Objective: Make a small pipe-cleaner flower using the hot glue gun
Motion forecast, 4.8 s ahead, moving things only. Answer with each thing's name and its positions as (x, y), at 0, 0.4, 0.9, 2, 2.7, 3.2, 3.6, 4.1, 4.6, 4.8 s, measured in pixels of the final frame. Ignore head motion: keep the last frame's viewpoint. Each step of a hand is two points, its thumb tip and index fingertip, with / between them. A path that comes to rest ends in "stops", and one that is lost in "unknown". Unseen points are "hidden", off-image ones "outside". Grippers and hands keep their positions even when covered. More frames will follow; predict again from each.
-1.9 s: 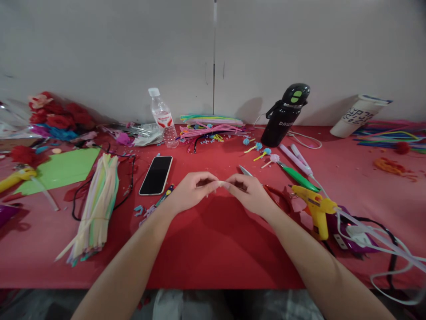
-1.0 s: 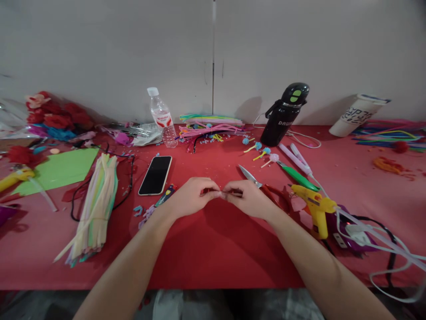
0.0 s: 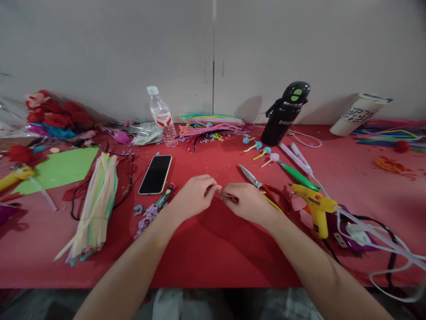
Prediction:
small cream twisted pipe cleaner: (220, 191) (225, 191) (220, 186) (224, 187) (223, 189) (226, 186) (219, 179) (225, 193) (220, 182) (220, 188)
left hand: (216, 187)/(217, 193) (222, 191)/(222, 197) (216, 185)/(219, 189) (219, 186)/(222, 190) (216, 192)/(223, 197) (224, 189)/(226, 191) (218, 179)/(217, 184) (219, 193)/(226, 197) (218, 182)/(220, 182) (214, 190)/(221, 195)
right hand: (223, 195)/(230, 203) (226, 186)/(227, 190) (226, 192)/(224, 195) (229, 184)/(226, 187) (226, 186)/(231, 195) (230, 178)/(232, 187) (224, 186)/(229, 196) (227, 186)/(227, 192) (224, 192)/(223, 198) (224, 194)/(223, 198)

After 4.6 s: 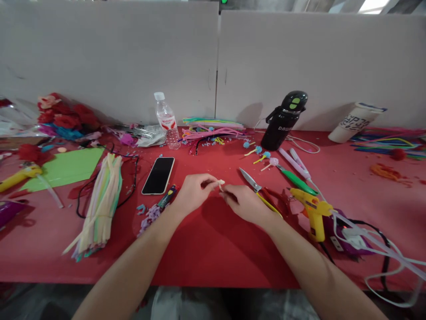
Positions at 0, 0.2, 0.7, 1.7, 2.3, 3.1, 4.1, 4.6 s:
small cream twisted pipe cleaner: (221, 184) (221, 190) (223, 184) (227, 198) (225, 189) (221, 192) (230, 193) (220, 191)
left hand: (219, 184)/(221, 185) (215, 192)/(221, 197) (221, 185)/(222, 186) (223, 198)/(224, 201) (226, 190)/(227, 194) (215, 196)/(218, 202) (221, 194)/(227, 196) (220, 189)/(219, 196)
right hand: (224, 194)/(224, 199) (224, 196)/(224, 200) (226, 186)/(230, 196) (226, 191)/(227, 197) (228, 185)/(227, 189) (225, 197)/(223, 200) (227, 188)/(230, 194) (225, 191)/(223, 193)

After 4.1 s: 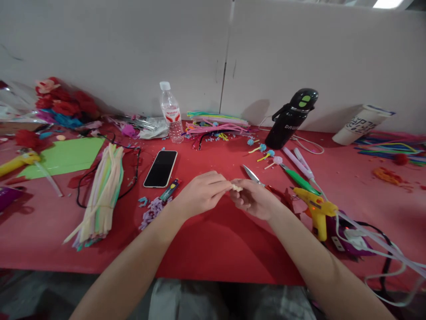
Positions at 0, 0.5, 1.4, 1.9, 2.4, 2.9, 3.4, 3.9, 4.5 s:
small cream twisted pipe cleaner: (236, 188) (226, 185) (226, 185) (232, 185) (226, 182) (225, 182) (227, 186) (226, 175) (227, 182)
left hand: (227, 189)/(233, 191) (226, 184)/(225, 191) (226, 188)/(229, 193) (227, 191)/(228, 192) (228, 184)/(227, 191) (227, 185)/(228, 191) (225, 188)/(228, 194) (222, 177)/(223, 182) (228, 183)/(227, 190)
right hand: (232, 183)/(235, 189) (232, 186)/(229, 188) (229, 183)/(229, 195) (231, 181)/(234, 191) (233, 180)/(230, 187) (231, 184)/(228, 188) (229, 185)/(232, 191) (237, 175)/(230, 171) (231, 182)/(228, 184)

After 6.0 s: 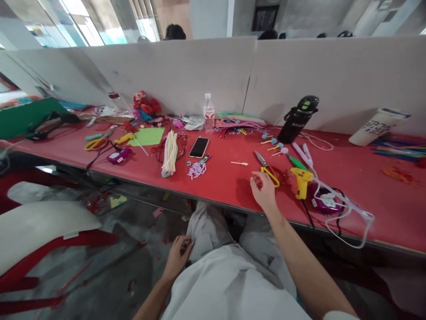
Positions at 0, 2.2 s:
left hand: (193, 242)/(193, 241) (190, 259)/(192, 261)

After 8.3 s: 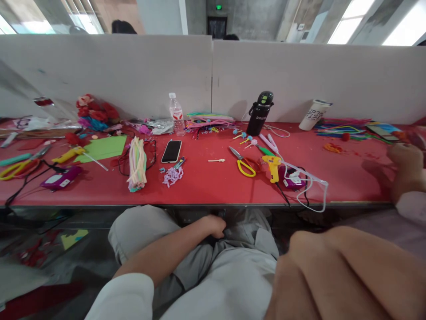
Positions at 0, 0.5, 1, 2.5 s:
crumpled cream tissue: hidden hidden (231, 197) (229, 180)

